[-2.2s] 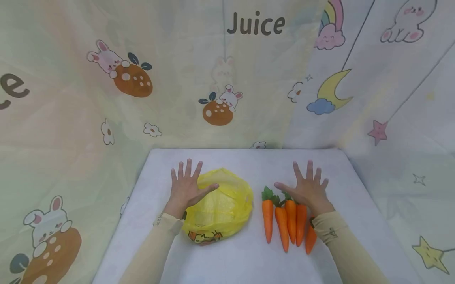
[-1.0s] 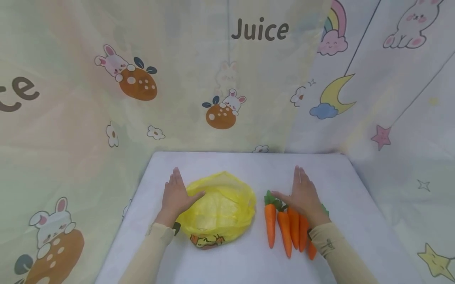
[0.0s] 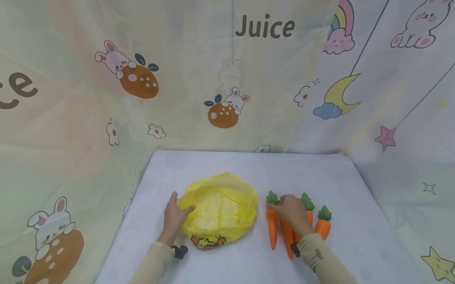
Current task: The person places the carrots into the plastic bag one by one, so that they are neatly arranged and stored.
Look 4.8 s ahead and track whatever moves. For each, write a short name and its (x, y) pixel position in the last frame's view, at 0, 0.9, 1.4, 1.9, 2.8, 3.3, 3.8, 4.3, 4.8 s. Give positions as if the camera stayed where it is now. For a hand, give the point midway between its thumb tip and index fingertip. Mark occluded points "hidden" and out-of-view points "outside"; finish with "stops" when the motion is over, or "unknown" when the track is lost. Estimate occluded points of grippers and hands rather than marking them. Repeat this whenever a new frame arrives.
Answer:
orange toy carrot: (272, 222) (265, 217) (243, 207) (212, 195) (205, 209) (202, 209) (198, 208) (199, 208) (203, 207)
right hand: (276, 206) (268, 211) (243, 199) (215, 188) (208, 202) (206, 202) (204, 201) (205, 204) (215, 195)

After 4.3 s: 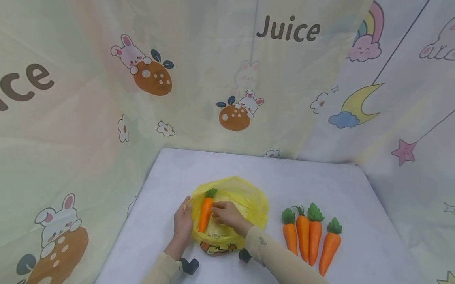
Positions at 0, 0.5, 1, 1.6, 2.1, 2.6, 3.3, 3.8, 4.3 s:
orange toy carrot: (290, 237) (290, 237) (290, 237) (290, 237) (290, 237) (290, 237) (299, 244) (296, 248) (290, 248)
right hand: (212, 208) (225, 200) (256, 191) (274, 193) (290, 212) (290, 224) (292, 235) (286, 239) (277, 231)

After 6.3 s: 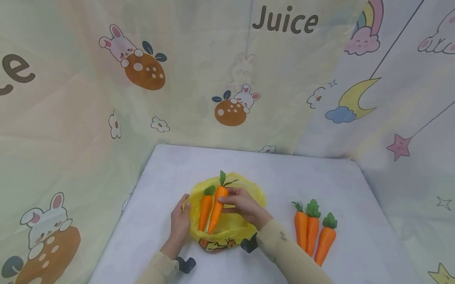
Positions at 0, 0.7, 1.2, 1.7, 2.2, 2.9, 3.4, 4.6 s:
right hand: (219, 197) (221, 202) (220, 202) (218, 205) (220, 204) (245, 191) (272, 188) (304, 216)

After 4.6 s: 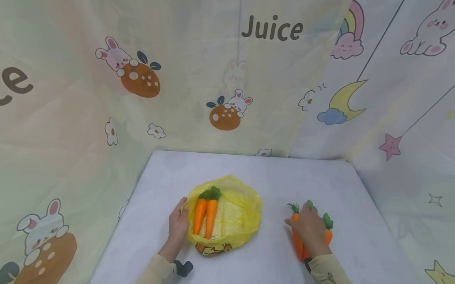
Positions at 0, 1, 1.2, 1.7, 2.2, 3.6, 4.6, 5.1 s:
orange toy carrot: (297, 238) (293, 233) (292, 233) (291, 233) (281, 235) (238, 210) (223, 210) (222, 213)
right hand: (299, 216) (296, 224) (294, 226) (294, 227) (283, 226) (240, 201) (227, 205) (226, 208)

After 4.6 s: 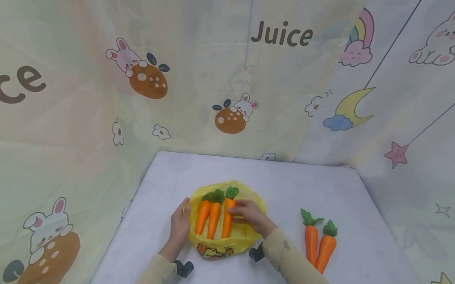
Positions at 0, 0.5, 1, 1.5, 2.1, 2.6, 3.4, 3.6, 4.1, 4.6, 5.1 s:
right hand: (231, 208) (230, 212) (229, 211) (229, 211) (232, 209) (255, 202) (301, 200) (309, 208) (314, 228) (314, 239) (313, 242)

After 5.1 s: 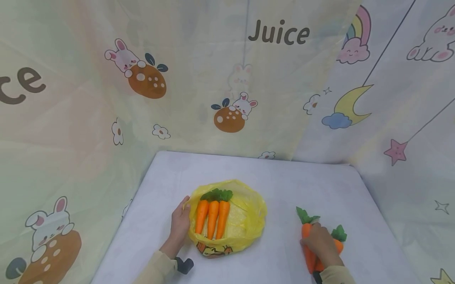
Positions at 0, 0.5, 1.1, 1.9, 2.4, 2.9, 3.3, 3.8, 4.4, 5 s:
orange toy carrot: (309, 242) (291, 240) (273, 233) (253, 223) (240, 218) (237, 207) (235, 208) (232, 211) stops
right hand: (312, 239) (293, 234) (273, 226) (253, 217) (239, 211) (239, 201) (237, 203) (235, 209) stops

